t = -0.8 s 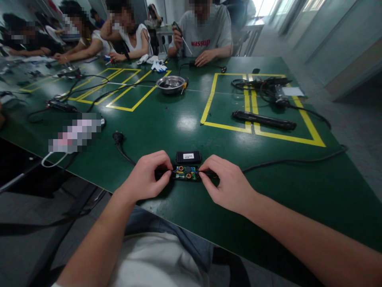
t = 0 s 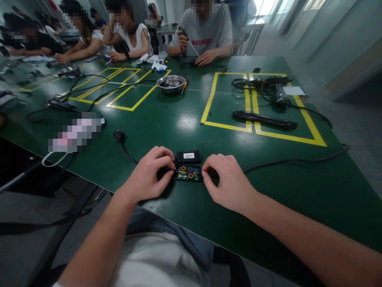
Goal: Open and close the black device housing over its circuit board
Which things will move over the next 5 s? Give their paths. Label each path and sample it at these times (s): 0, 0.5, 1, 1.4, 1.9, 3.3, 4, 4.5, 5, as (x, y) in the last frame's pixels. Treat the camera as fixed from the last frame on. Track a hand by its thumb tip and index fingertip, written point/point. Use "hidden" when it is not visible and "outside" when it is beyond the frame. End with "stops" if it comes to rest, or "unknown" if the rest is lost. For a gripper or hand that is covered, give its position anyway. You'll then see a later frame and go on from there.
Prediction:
black housing cover with white label: (189, 157) (179, 155) (188, 171) (188, 172) (185, 157) (185, 157) (186, 163) (188, 172) (185, 156)
left hand: (172, 169)/(176, 171) (174, 159)/(175, 153) (181, 173)/(186, 167) (182, 176)/(185, 166) (174, 164)/(175, 165) (175, 169)/(176, 173) (177, 167)/(182, 160) (182, 178)/(186, 172) (174, 164)/(176, 166)
right hand: (205, 173)/(204, 176) (207, 176)/(201, 168) (201, 180)/(197, 161) (198, 179)/(196, 169) (202, 175)/(199, 174) (204, 172)/(205, 177) (201, 178)/(198, 157) (196, 179)/(195, 171) (202, 176)/(200, 175)

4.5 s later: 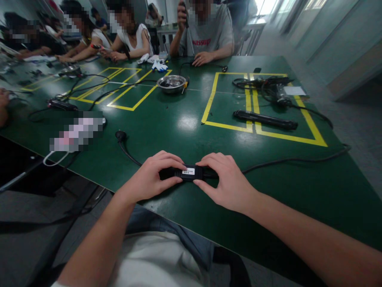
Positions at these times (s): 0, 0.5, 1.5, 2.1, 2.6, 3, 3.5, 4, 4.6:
black housing cover with white label: (189, 172) (185, 155) (186, 155) (183, 154) (188, 173) (184, 158) (188, 157) stops
left hand: (182, 178)/(186, 172) (175, 164)/(177, 166) (174, 167)/(178, 169) (175, 161)/(178, 151) (182, 178)/(187, 170) (176, 162)/(173, 160) (175, 170)/(178, 171) (174, 171)/(176, 173) (172, 171)/(173, 175)
right hand: (197, 179)/(195, 171) (202, 176)/(201, 175) (204, 174)/(205, 179) (205, 175)/(200, 161) (197, 179)/(196, 171) (201, 177)/(200, 168) (202, 176)/(200, 176) (201, 175)/(199, 174) (204, 171)/(205, 177)

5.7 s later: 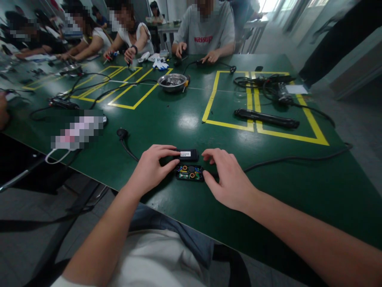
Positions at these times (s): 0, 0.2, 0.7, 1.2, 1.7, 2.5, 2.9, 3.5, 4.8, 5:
black housing cover with white label: (186, 155) (185, 155) (188, 162) (189, 172) (185, 157) (185, 156) (185, 157) (189, 164) (188, 158) (188, 158)
left hand: (178, 160)/(182, 155) (176, 159)/(180, 150) (178, 166)/(184, 157) (183, 176)/(189, 168) (176, 160)/(175, 161) (174, 169)/(174, 172) (173, 163)/(179, 165) (179, 168)/(182, 158) (174, 172)/(175, 173) (175, 171)/(175, 173)
right hand: (206, 170)/(201, 160) (206, 172)/(201, 159) (206, 178)/(200, 155) (197, 178)/(196, 171) (203, 174)/(201, 171) (204, 171)/(203, 174) (205, 171)/(206, 175) (204, 177)/(199, 159) (203, 174)/(202, 175) (202, 174)/(202, 174)

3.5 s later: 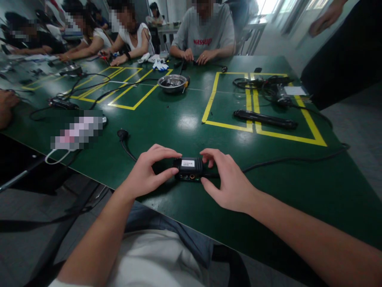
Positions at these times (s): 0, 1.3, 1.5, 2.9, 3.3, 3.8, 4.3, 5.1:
black housing cover with white label: (189, 165) (187, 159) (187, 159) (189, 171) (189, 171) (186, 158) stops
left hand: (179, 168)/(182, 158) (174, 173)/(174, 174) (175, 172)/(175, 174) (183, 177)/(188, 170) (183, 177)/(187, 169) (176, 161)/(175, 163) (176, 171)/(176, 174) (174, 171)/(173, 175)
right hand: (204, 178)/(199, 159) (202, 175)/(202, 175) (202, 174)/(202, 174) (198, 178)/(198, 168) (198, 178)/(199, 170) (204, 175)/(202, 174) (201, 174)/(202, 174) (205, 171)/(205, 175)

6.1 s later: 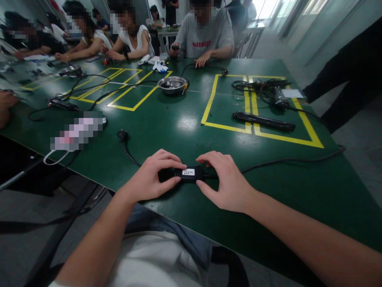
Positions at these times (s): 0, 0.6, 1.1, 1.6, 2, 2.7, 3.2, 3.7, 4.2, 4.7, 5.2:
black housing cover with white label: (189, 173) (186, 159) (185, 159) (185, 159) (185, 159) (182, 156) (190, 172) (189, 174) (187, 175) (188, 175) (184, 157)
left hand: (181, 177)/(187, 170) (178, 166)/(177, 159) (176, 170)/(174, 171) (174, 171)/(175, 174) (173, 172)/(171, 177) (174, 160)/(178, 151) (182, 177)/(187, 171) (182, 180)/(188, 172) (181, 180)/(188, 171) (182, 181)/(187, 167) (176, 162)/(168, 162)
right hand: (199, 180)/(196, 165) (200, 178)/(201, 166) (202, 176)/(200, 176) (202, 174)/(202, 175) (204, 171)/(202, 173) (205, 170)/(200, 164) (198, 180)/(196, 171) (198, 182)/(196, 173) (198, 182)/(194, 173) (197, 182)/(194, 173) (202, 177)/(200, 165)

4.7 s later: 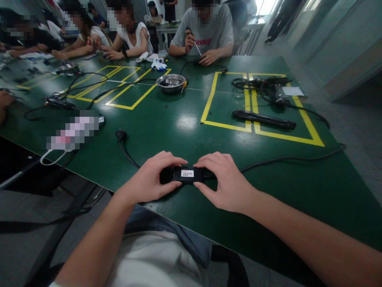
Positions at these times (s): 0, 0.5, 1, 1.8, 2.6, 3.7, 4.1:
black housing cover with white label: (187, 175) (183, 156) (184, 156) (184, 156) (185, 156) (181, 159) (183, 159)
left hand: (181, 180)/(187, 167) (175, 162)/(167, 162) (173, 171)/(171, 173) (167, 172)/(167, 178) (177, 161)/(181, 148) (173, 164)/(169, 158) (173, 167)/(174, 168)
right hand: (197, 182)/(194, 173) (202, 176)/(200, 165) (203, 178)/(201, 177) (206, 172)/(205, 178) (206, 174)/(201, 163) (198, 178)/(199, 166) (201, 178)/(200, 176)

